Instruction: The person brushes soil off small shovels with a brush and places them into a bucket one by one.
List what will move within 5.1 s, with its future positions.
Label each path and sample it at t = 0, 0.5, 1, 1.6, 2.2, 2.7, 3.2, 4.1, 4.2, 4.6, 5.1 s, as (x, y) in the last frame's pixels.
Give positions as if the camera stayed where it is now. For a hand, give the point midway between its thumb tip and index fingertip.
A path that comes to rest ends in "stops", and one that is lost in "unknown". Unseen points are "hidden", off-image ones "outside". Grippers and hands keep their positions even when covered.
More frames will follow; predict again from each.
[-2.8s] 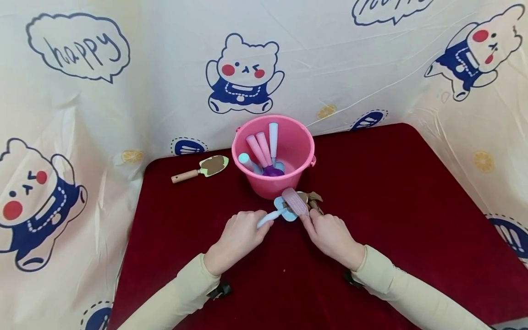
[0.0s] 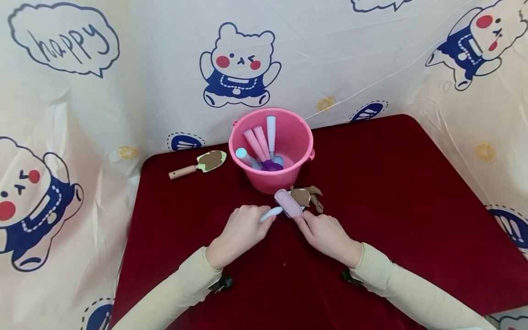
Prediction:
pale purple scrub brush: (291, 206) (294, 204) (299, 200) (300, 201) (300, 199) (296, 203) (296, 204) (303, 200) (308, 195) (296, 203) (321, 190)
right hand: (294, 224) (297, 223) (301, 219) (302, 219) (302, 218) (299, 221) (303, 219) (306, 217) (307, 215) (301, 223) (325, 212)

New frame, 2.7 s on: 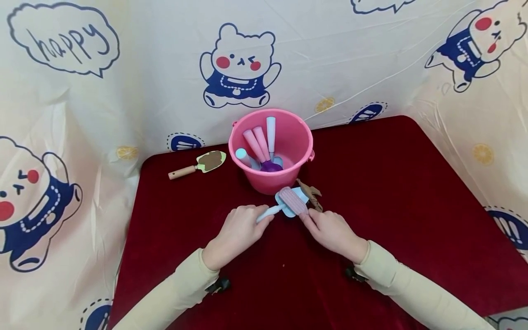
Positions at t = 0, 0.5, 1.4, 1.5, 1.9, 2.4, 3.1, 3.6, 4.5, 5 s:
pale purple scrub brush: (295, 204) (296, 204) (303, 201) (308, 196) (295, 204) (321, 191) (311, 209) (307, 214) (309, 210) (312, 206)
right hand: (299, 222) (302, 220) (305, 218) (307, 215) (301, 224) (324, 213) (313, 219) (307, 222) (304, 217) (306, 214)

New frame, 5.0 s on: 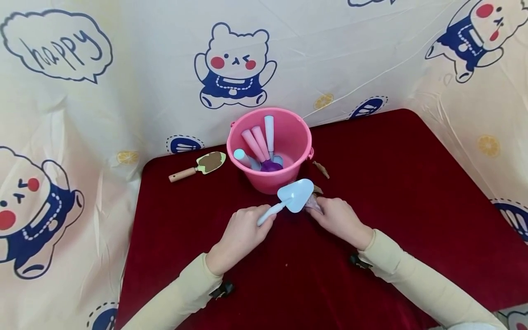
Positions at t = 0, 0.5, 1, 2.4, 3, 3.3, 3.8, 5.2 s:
light blue plastic shovel: (287, 201) (287, 205) (284, 187) (264, 166) (258, 167) stops
pale purple scrub brush: (313, 204) (317, 204) (314, 201) (305, 209) (300, 210) (298, 214) (295, 220) (297, 212)
green shovel with wooden handle: (203, 166) (203, 166) (203, 166) (203, 166) (203, 166) (205, 166) (205, 166) (208, 189)
left hand: (265, 218) (265, 222) (255, 202) (248, 155) (203, 172) (182, 172) (183, 172) (192, 204)
right hand: (307, 213) (312, 213) (314, 214) (306, 220) (303, 221) (301, 224) (299, 227) (301, 219)

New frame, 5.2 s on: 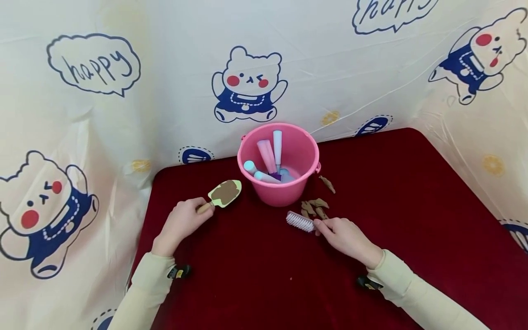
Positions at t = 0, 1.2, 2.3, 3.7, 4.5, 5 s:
pale purple scrub brush: (304, 223) (314, 208) (299, 220) (300, 213) (299, 215) (298, 217)
green shovel with wooden handle: (219, 197) (277, 234) (288, 222) (287, 219) (287, 220) (288, 223)
left hand: (202, 211) (252, 246) (268, 232) stops
right hand: (308, 230) (321, 219) (303, 236) (302, 231) stops

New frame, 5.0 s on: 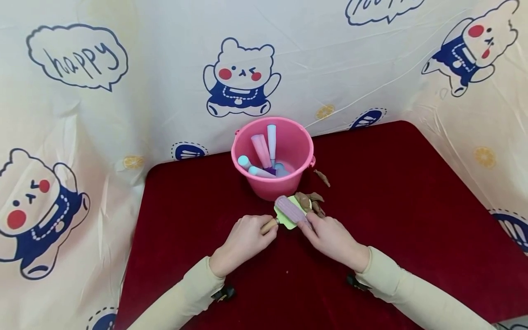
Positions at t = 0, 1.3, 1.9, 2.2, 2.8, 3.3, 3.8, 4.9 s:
pale purple scrub brush: (293, 212) (307, 199) (307, 200) (298, 210) stops
right hand: (297, 225) (310, 216) (310, 217) (305, 222) stops

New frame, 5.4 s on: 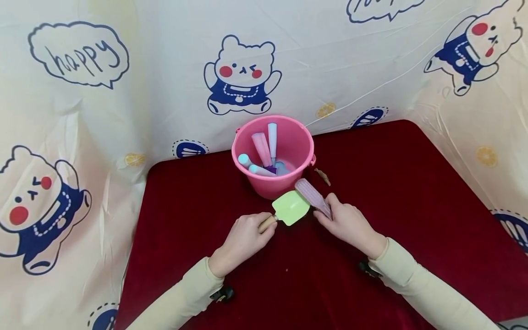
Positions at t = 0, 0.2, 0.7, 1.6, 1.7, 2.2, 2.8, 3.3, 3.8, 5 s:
pale purple scrub brush: (313, 196) (320, 193) (314, 216) (315, 213) (316, 210) (317, 212) (315, 210) (315, 205) (316, 207) (310, 208)
green shovel with wooden handle: (284, 212) (282, 210) (288, 209) (287, 211) (287, 210) (287, 211) (286, 207) (282, 207) (284, 208) (274, 191)
left hand: (264, 228) (262, 227) (269, 225) (265, 228) (265, 228) (266, 229) (265, 225) (260, 225) (262, 226) (253, 206)
right hand: (317, 212) (322, 211) (309, 225) (308, 222) (308, 221) (308, 222) (307, 221) (310, 218) (309, 219) (314, 224)

